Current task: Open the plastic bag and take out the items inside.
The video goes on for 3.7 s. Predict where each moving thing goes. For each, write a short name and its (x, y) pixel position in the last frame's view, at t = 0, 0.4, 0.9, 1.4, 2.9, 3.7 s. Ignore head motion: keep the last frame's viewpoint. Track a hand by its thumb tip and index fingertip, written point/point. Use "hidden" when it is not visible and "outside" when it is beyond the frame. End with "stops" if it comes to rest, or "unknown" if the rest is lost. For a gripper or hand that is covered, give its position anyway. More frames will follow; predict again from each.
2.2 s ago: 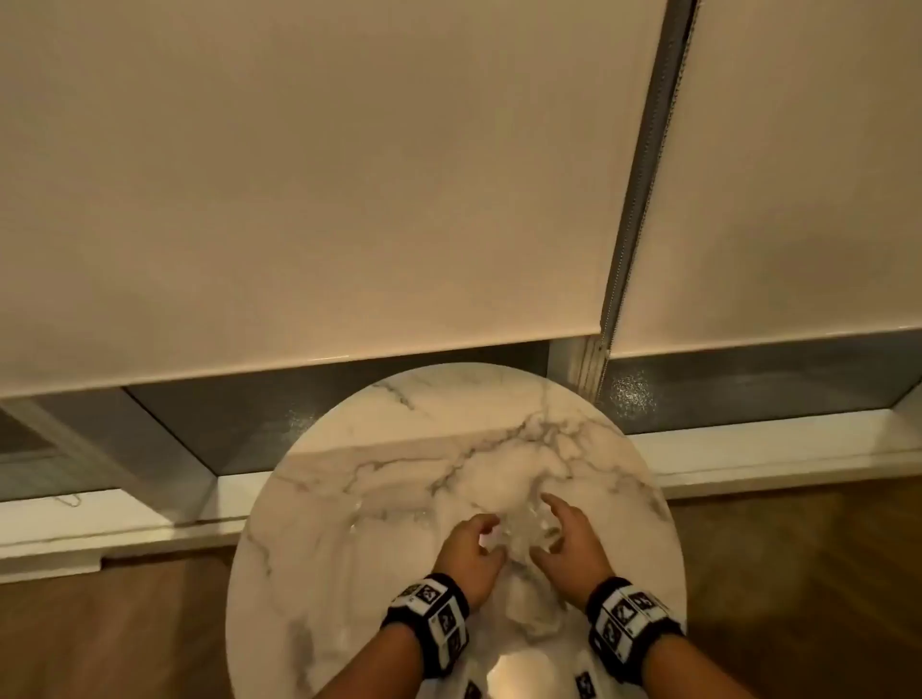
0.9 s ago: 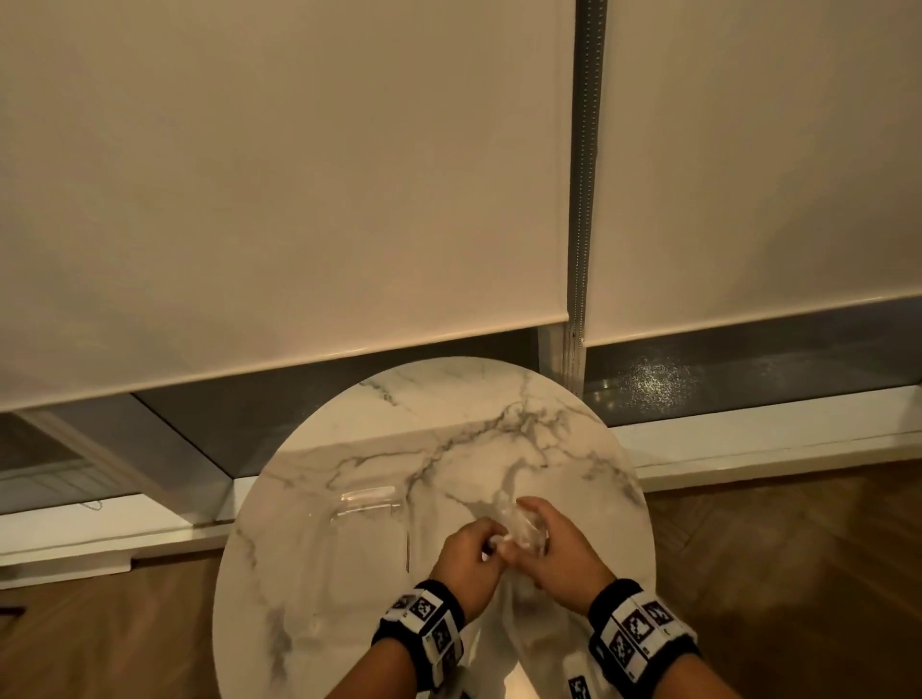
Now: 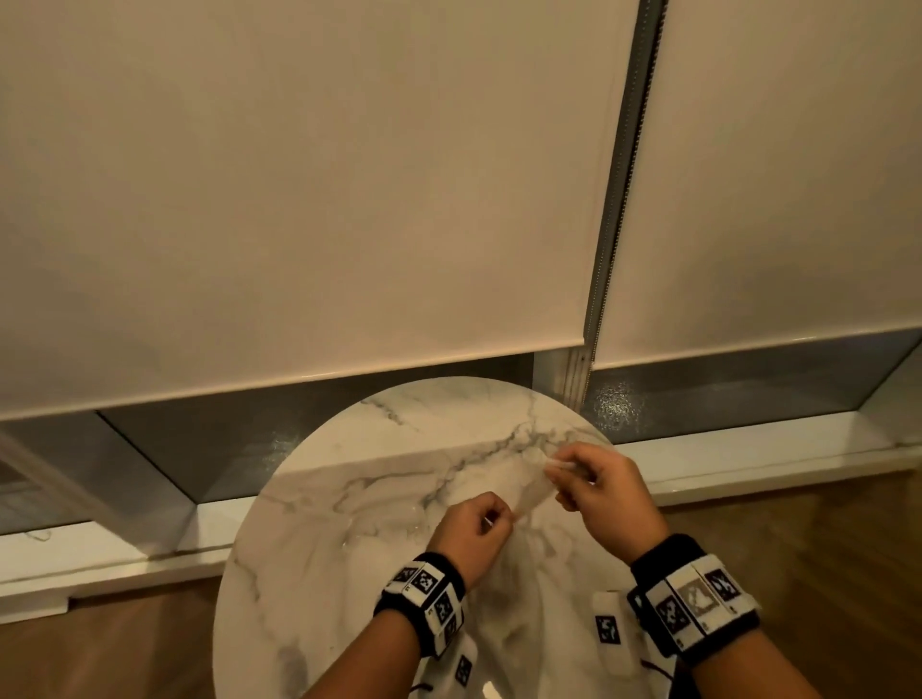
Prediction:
clear plastic bag: (516, 569) (544, 538) (514, 548) (520, 535) (505, 402) (525, 499)
left hand: (510, 516)/(512, 524) (515, 511)/(522, 506) (511, 485)/(510, 498) (506, 506)/(503, 501) (421, 363)/(440, 369) (477, 515)/(469, 525)
right hand: (549, 467)/(549, 475) (525, 536)/(529, 492) (532, 522)/(526, 537) (563, 518)/(548, 524) (571, 387)/(563, 385) (511, 566)/(517, 518)

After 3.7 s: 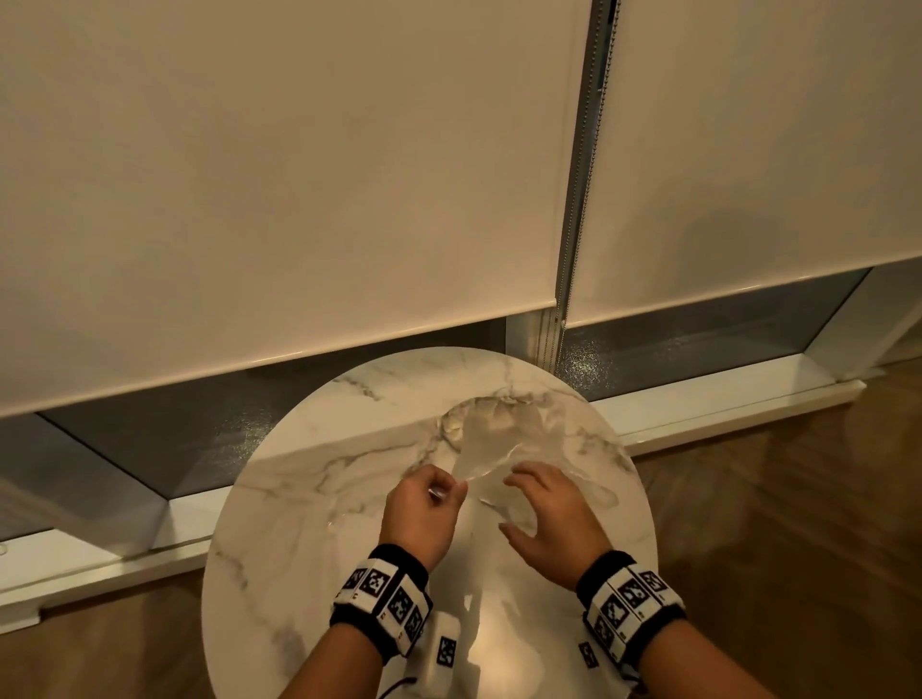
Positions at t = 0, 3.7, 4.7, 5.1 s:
clear plastic bag: (511, 461) (503, 464) (493, 493) (493, 493)
bunch of white tea bags: hidden hidden (461, 470) (374, 509)
left hand: (465, 481)/(457, 492) (489, 478)/(491, 481) (466, 519)/(486, 513) (357, 509)/(416, 498)
right hand: (502, 527)/(504, 480) (490, 496)/(498, 500) (467, 477)/(446, 458) (364, 524)/(353, 500)

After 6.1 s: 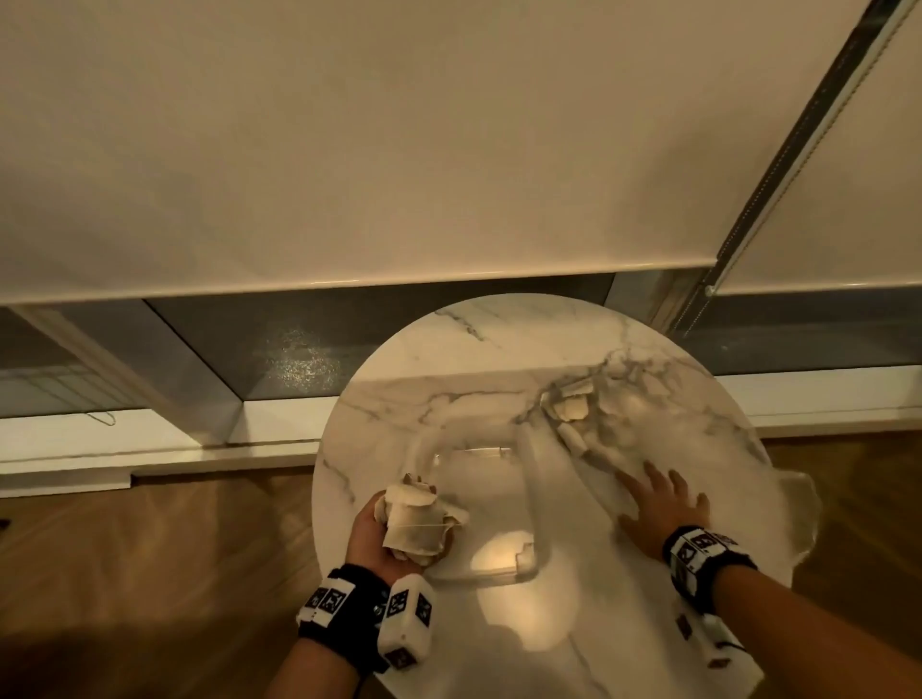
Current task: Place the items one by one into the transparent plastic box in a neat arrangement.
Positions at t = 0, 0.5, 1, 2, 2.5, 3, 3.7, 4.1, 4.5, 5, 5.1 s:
transparent plastic box: (480, 500) (482, 499) (534, 503) stops
bunch of white tea bags: (416, 522) (395, 513) (420, 515) (417, 507) stops
white tea bag: hidden hidden hidden (468, 496) (489, 512) (507, 498) (518, 470) (504, 469) (506, 457) (499, 455) (499, 455)
left hand: (412, 485)/(430, 490) (390, 478)/(407, 478) (418, 475)/(429, 485) (474, 531)/(483, 524) (477, 550)/(476, 530) (491, 486)/(500, 485) (509, 480)/(507, 486) (474, 504)/(468, 497) stops
right hand: (617, 516)/(621, 469) (526, 507)/(543, 503) (590, 518)/(597, 512) (473, 505)/(488, 505) (490, 513)/(490, 510) (512, 487)/(508, 481) (526, 479)/(524, 480) (514, 463)/(509, 464) (506, 446)/(509, 457) (511, 443)/(507, 456) (513, 444)/(508, 456)

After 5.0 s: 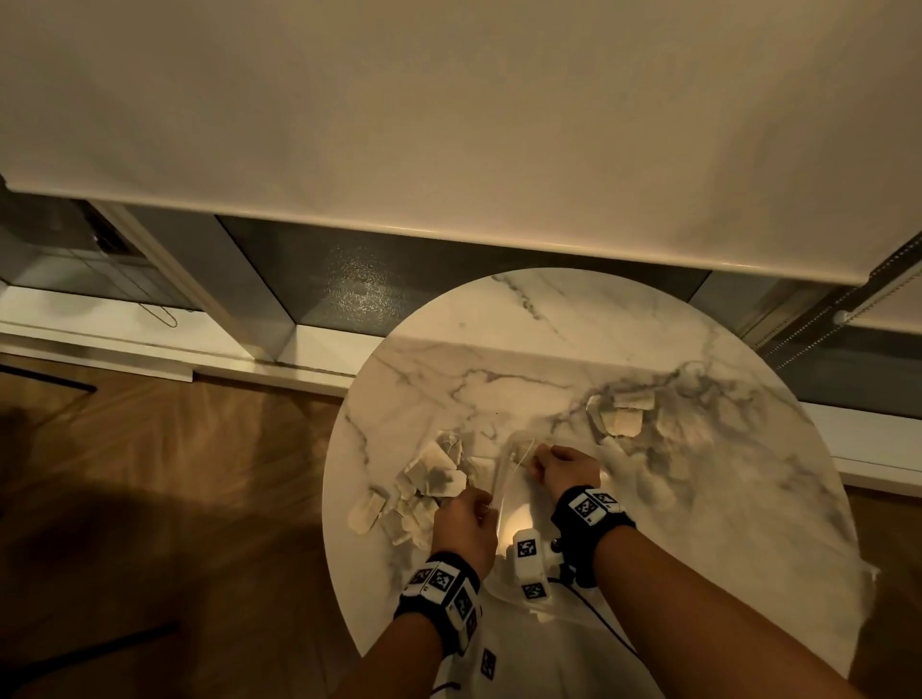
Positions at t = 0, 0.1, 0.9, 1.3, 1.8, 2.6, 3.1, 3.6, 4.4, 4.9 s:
white tea bag: hidden hidden hidden (419, 462) (411, 463) (531, 487) (532, 486) (531, 454) stops
left hand: (490, 507)/(488, 496) (490, 507)/(488, 496) (393, 485)/(395, 478) (418, 467)/(414, 471) (404, 450)/(401, 451) (511, 492)/(507, 490) (481, 520)/(492, 499) (481, 519)/(492, 501) (483, 521)/(495, 503) (482, 513)/(487, 500)
right hand: (542, 446)/(535, 458) (544, 447)/(536, 460) (497, 502)/(493, 482) (500, 499)/(500, 491) (543, 489)/(556, 470) (538, 485)/(530, 479) (539, 478)/(536, 480) (535, 457)/(542, 457) (538, 462)/(551, 453) (539, 468)/(553, 452)

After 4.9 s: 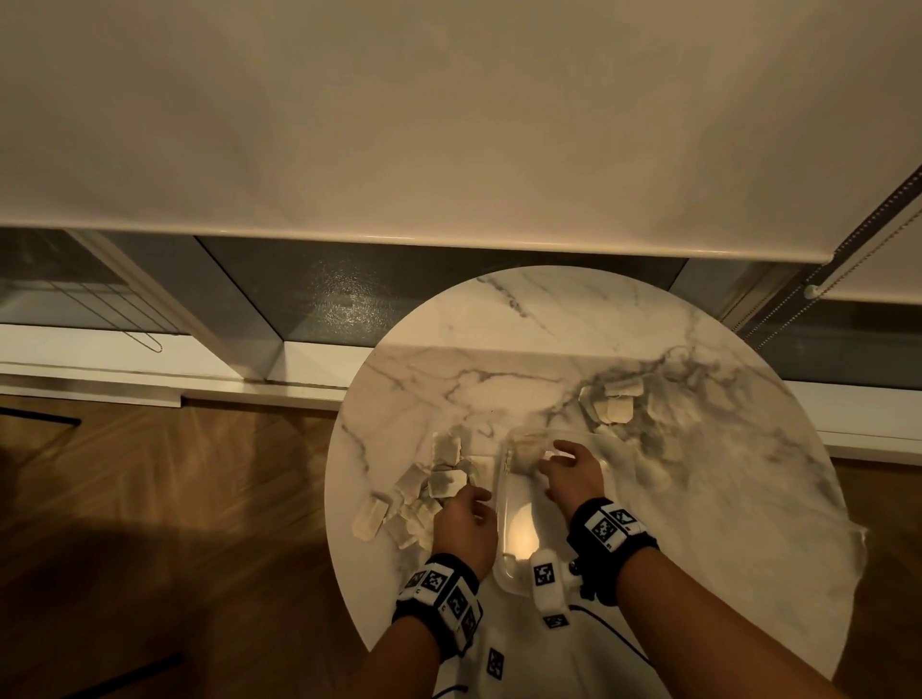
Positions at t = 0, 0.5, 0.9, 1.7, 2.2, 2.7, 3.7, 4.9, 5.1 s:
white tea bag: hidden (416, 478) (435, 481) (481, 489) (481, 492) (540, 481) (528, 457) (528, 448) (528, 448)
left hand: (486, 509)/(489, 496) (425, 484)/(412, 467) (412, 480)/(411, 471) (476, 493)/(473, 476) (464, 482)/(472, 487) (501, 515)/(490, 503) (487, 523)/(492, 514) (484, 500)/(475, 471) (471, 502)/(464, 472)
right hand: (538, 461)/(550, 444) (499, 493)/(495, 484) (516, 500)/(512, 492) (489, 487)/(488, 471) (490, 508)/(488, 472) (550, 475)/(547, 480) (531, 463)/(535, 461) (498, 478)/(515, 468) (487, 500)/(509, 484)

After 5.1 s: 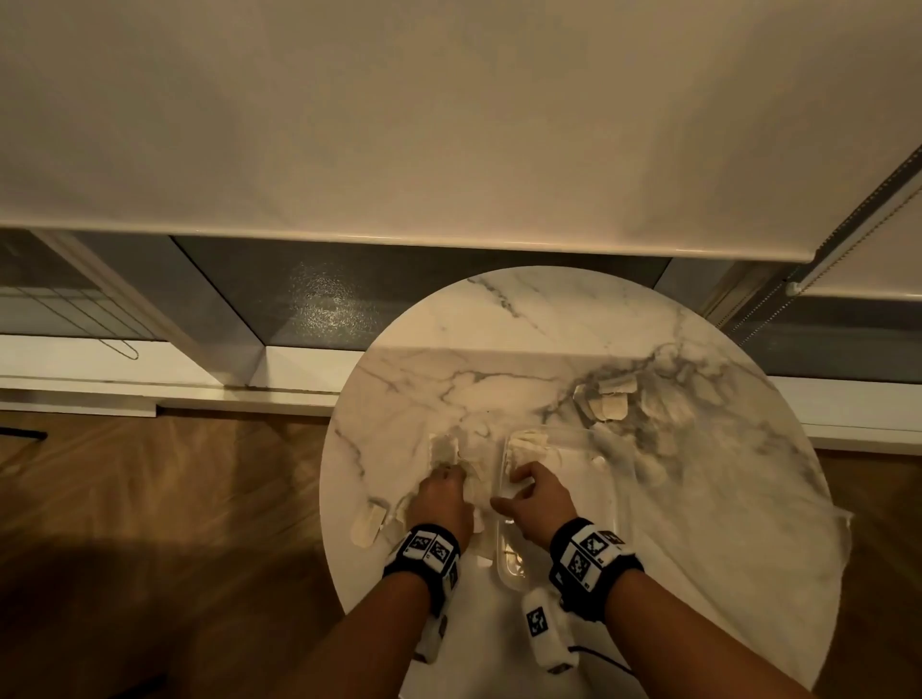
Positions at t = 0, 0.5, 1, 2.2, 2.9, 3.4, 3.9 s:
left hand: (471, 503)/(463, 473) (446, 506)/(443, 484) (443, 510)/(443, 491) (519, 488)/(512, 493) (449, 492)/(448, 488) (506, 510)/(490, 486) (504, 505)/(496, 475)
right hand: (488, 500)/(510, 484) (491, 483)/(490, 472) (458, 489)/(464, 494) (528, 493)/(525, 491) (545, 488)/(544, 488) (530, 474)/(532, 485) (532, 473)/(539, 474)

